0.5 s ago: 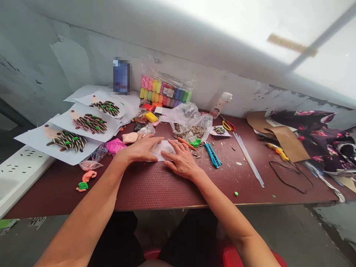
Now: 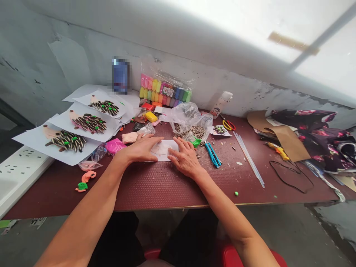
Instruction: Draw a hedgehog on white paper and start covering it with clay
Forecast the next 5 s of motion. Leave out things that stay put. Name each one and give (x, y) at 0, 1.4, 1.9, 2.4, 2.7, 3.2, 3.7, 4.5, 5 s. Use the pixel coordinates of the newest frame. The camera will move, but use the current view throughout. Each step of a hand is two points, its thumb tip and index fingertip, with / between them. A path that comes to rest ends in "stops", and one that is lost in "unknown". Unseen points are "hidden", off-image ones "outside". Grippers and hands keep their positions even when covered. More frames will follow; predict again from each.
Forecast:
right hand: (168, 156)/(168, 150) (164, 161)/(162, 154) (169, 155)/(168, 150) (167, 156)/(167, 151) (168, 155)/(168, 150) (167, 155)/(165, 147) (171, 152)/(170, 149) (178, 149)/(172, 145) (180, 151)/(170, 149)

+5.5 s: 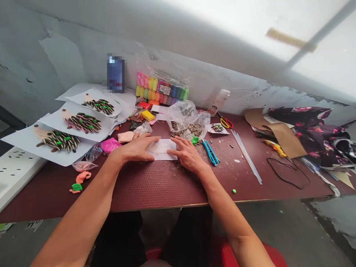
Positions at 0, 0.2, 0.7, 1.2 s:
right hand: (176, 153)/(166, 153) (179, 150)/(169, 150) (179, 149)/(170, 151) (177, 150)/(166, 145)

